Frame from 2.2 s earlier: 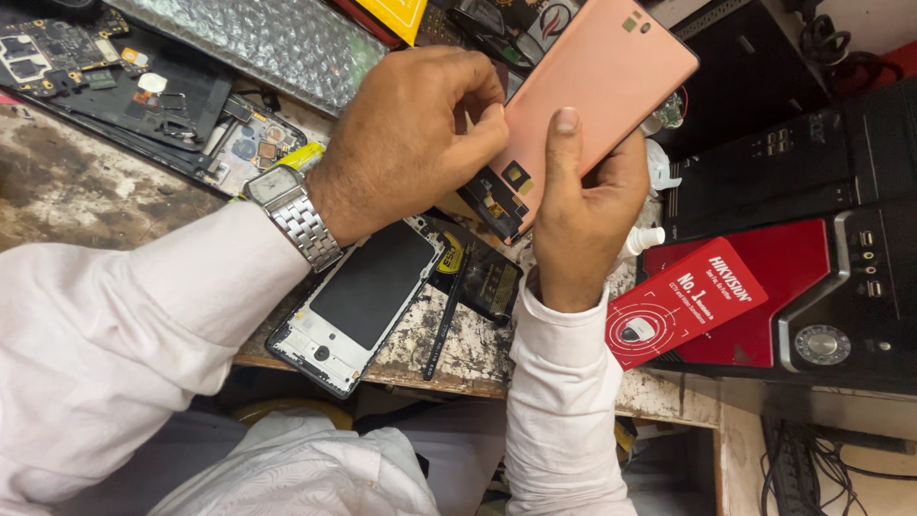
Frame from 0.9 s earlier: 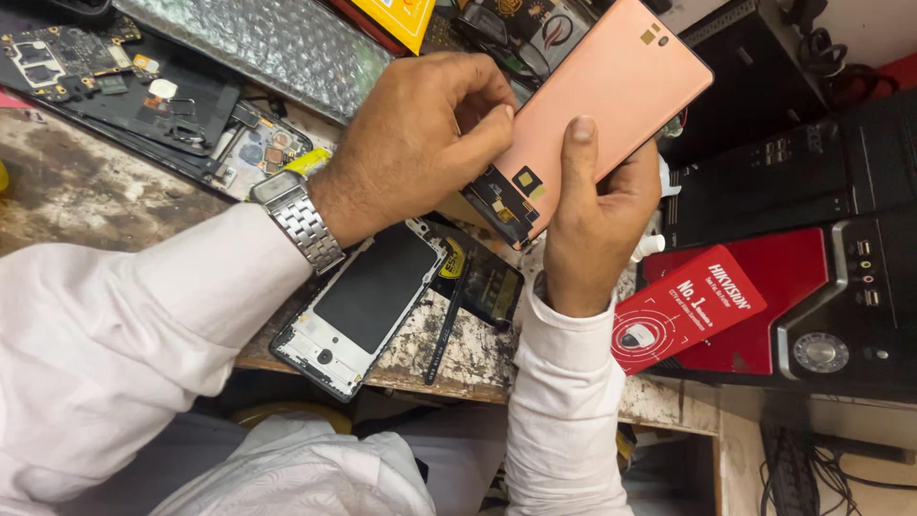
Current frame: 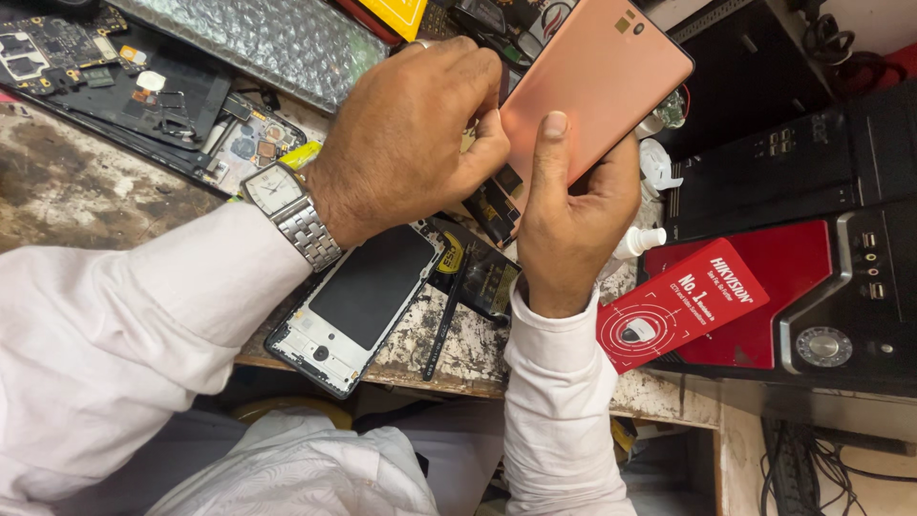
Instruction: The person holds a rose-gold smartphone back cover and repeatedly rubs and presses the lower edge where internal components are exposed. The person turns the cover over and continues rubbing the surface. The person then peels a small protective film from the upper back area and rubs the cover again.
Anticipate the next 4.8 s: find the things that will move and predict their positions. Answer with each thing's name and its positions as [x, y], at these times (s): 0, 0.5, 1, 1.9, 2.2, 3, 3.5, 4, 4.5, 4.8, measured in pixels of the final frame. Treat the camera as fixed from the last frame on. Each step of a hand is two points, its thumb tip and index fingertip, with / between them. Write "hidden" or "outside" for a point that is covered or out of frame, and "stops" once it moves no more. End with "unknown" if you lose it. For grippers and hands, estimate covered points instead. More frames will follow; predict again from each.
rose-gold phone panel: [580, 115] [578, 114] [586, 117] [613, 121] [618, 119] [562, 97] [496, 54] [489, 39] [483, 36] [490, 40]
left hand: [492, 114]/[470, 111] [493, 121]/[474, 103] [485, 105]/[469, 101] [508, 89]/[513, 83] [529, 121]/[513, 114] [496, 28]/[586, 91] outside outside outside outside
right hand: [558, 120]/[558, 119] [555, 121]/[559, 110] [568, 121]/[572, 115] [637, 118]/[623, 101] [640, 119]/[625, 102] [558, 106]/[567, 109] [451, 165]/[479, 101] [406, 207]/[429, 128] [403, 216]/[414, 140] [409, 208]/[424, 141]

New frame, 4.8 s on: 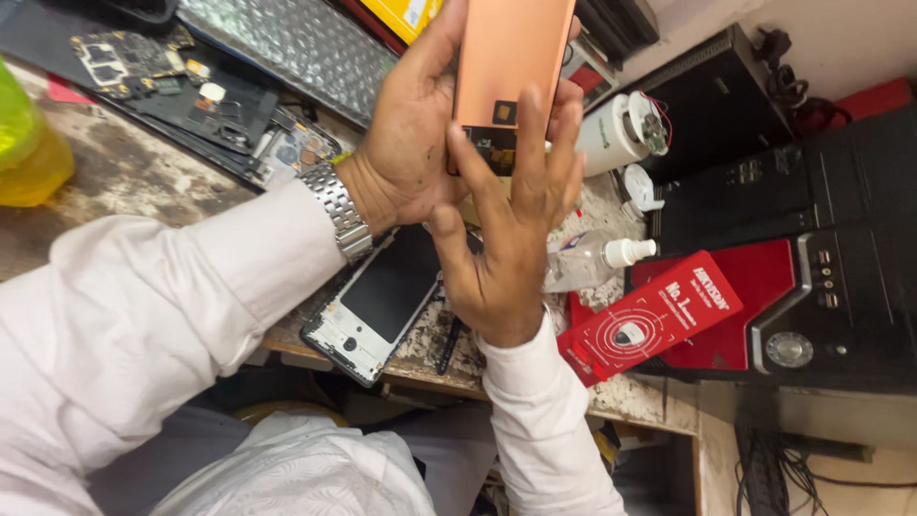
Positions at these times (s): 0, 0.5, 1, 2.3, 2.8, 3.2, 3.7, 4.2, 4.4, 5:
left hand: outside/[565, 25] outside/[563, 23] outside/[550, 37] outside/[548, 28] outside/[553, 16] outside/[544, 24] outside/[551, 32] outside/[550, 27] [448, 11]/[543, 21] outside/[548, 34]
right hand: [435, 201]/[449, 144] [453, 209]/[458, 175] [466, 218]/[459, 191] [429, 218]/[442, 152] [422, 208]/[449, 124] [425, 213]/[450, 130] [443, 223]/[445, 153] [442, 216]/[452, 133] [435, 211]/[455, 127] [439, 221]/[446, 137]

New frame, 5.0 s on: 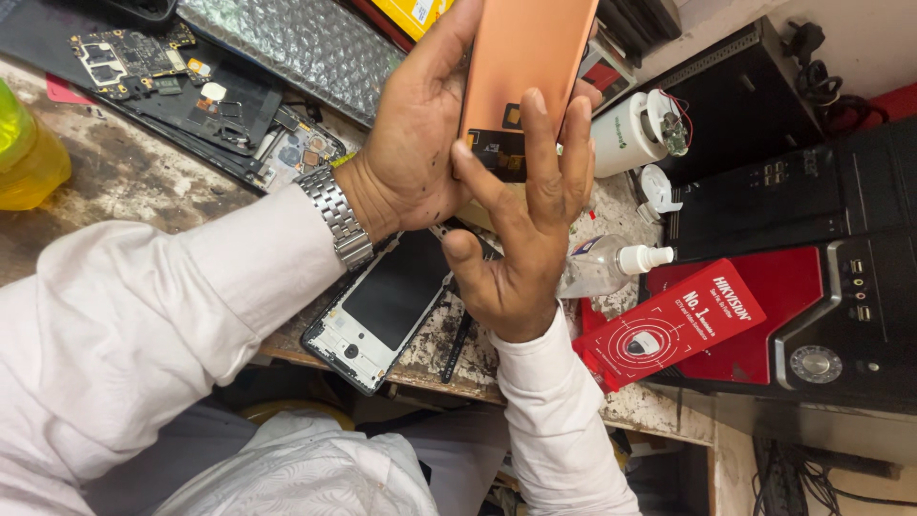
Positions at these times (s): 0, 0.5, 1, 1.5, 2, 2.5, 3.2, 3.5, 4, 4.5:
rose-gold phone panel: [524, 66] [527, 69] [526, 66] [516, 60] [511, 59] [522, 67] [515, 67] [515, 59] [509, 13] outside
left hand: outside/[566, 37] [466, 3]/[566, 41] [462, 4]/[566, 32] outside/[568, 45] outside/[561, 40] outside/[568, 37] [449, 1]/[564, 38] outside/[565, 30] outside outside/[536, 13]
right hand: [446, 234]/[455, 145] [444, 238]/[458, 144] [434, 243]/[456, 139] [458, 260]/[458, 174] [428, 259]/[445, 167] [417, 249]/[465, 137] [455, 234]/[481, 194] [487, 231]/[493, 236] [518, 249]/[548, 245] unknown

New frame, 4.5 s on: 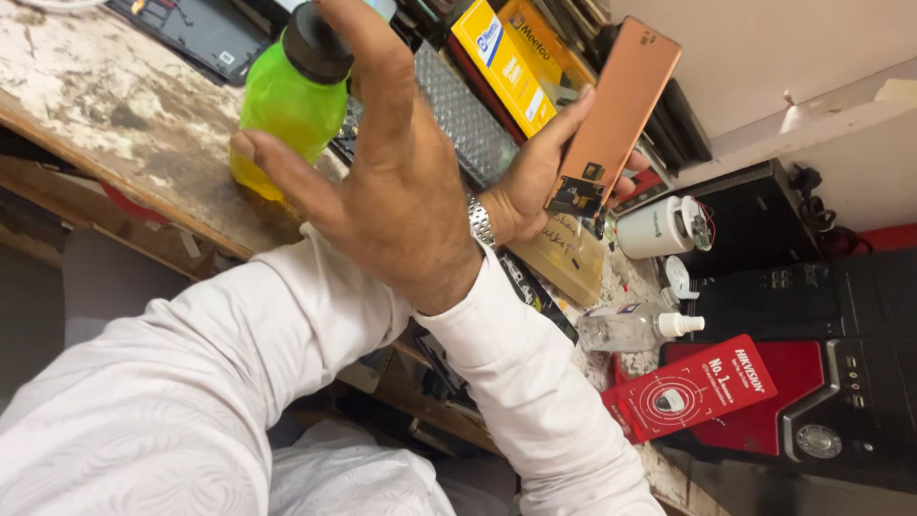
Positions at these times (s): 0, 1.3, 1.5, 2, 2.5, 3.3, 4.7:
rose-gold phone panel: [613, 119] [622, 124] [617, 130] [615, 141] [620, 150] [621, 159] [620, 160]
green and yellow plastic bottle: [294, 107] [282, 96] [348, 167] stops
left hand: [581, 92]/[635, 131] [588, 89]/[652, 127] [579, 87]/[649, 122] [581, 93]/[657, 120] [585, 102]/[658, 130] [591, 110]/[658, 136] [589, 115]/[655, 138]
right hand: [264, 146]/[351, 24] [288, 173]/[365, 59] [458, 219]/[517, 166] [567, 243]/[593, 188] [563, 263]/[566, 208] [568, 255]/[576, 196] [580, 251]/[580, 195]

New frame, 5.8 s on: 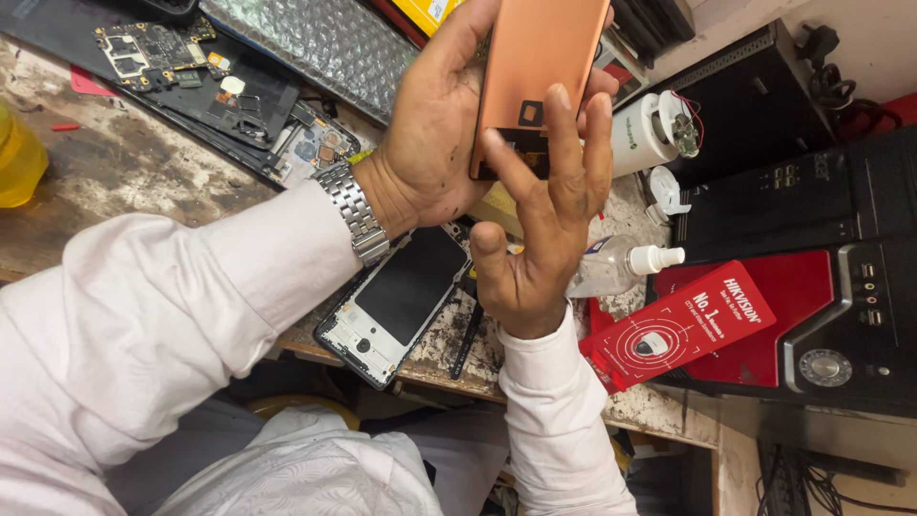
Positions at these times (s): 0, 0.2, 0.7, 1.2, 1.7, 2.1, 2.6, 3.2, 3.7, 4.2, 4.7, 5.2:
rose-gold phone panel: [537, 66] [537, 67] [532, 61] [525, 57] [518, 53] [519, 52] [520, 50] [551, 75] [567, 84] [576, 107] [576, 95] [576, 115]
left hand: outside/[581, 28] [483, 1]/[580, 17] outside/[588, 15] outside/[576, 40] outside/[568, 21] outside/[571, 24] outside/[571, 15] [508, 17]/[597, 43] [523, 14]/[604, 74] [545, 50]/[619, 100] [536, 29]/[630, 88] [543, 39]/[629, 102]
right hand: [479, 223]/[487, 135] [466, 220]/[476, 130] [470, 224]/[468, 148] [468, 201]/[470, 161] [475, 199]/[480, 192] [646, 226]/[588, 223] [589, 166]/[612, 162] [567, 150]/[597, 153] [623, 169]/[639, 169] [619, 159]/[625, 108] [667, 189]/[631, 186] [654, 214]/[696, 142]

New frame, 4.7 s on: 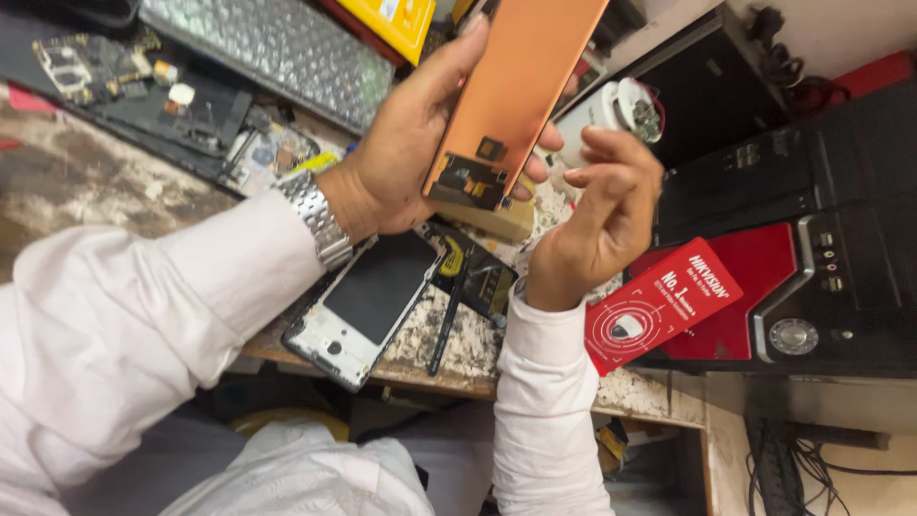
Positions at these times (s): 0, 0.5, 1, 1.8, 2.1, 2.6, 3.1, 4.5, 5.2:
rose-gold phone panel: [516, 89] [518, 107] [529, 132] [530, 135] [526, 142] [530, 142] [523, 135] [517, 110] [502, 99]
left hand: [466, 29]/[567, 77] [474, 38]/[568, 91] [504, 90]/[560, 130] [498, 79]/[569, 153] [510, 86]/[571, 132] [509, 92]/[564, 156] [497, 76]/[561, 146] [477, 53]/[553, 87] [454, 36]/[542, 64]
right hand: [612, 170]/[582, 172] [599, 194]/[637, 123] [519, 208]/[589, 97] [566, 187]/[599, 94] [532, 177]/[549, 92] [546, 167]/[570, 76] [577, 182]/[546, 103] [502, 212]/[546, 95] [499, 218]/[517, 106]

